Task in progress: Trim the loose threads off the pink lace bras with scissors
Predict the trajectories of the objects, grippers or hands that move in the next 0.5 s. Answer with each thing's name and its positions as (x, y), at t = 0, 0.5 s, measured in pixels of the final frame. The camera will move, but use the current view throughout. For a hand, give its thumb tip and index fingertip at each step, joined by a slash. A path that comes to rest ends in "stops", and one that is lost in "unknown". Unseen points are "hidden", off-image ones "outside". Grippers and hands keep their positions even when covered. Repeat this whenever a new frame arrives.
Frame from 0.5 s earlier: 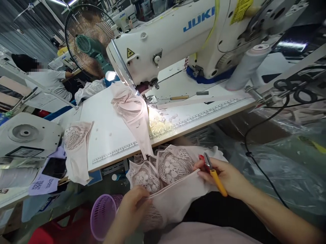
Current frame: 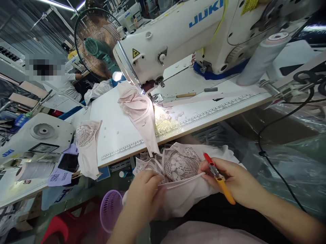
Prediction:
scissors with red and yellow handles: (218, 177) (227, 180)
pink lace bra: (181, 193) (198, 189)
left hand: (162, 185)/(166, 181) (193, 182)/(194, 190)
right hand: (202, 174)/(206, 178) (208, 185)/(215, 174)

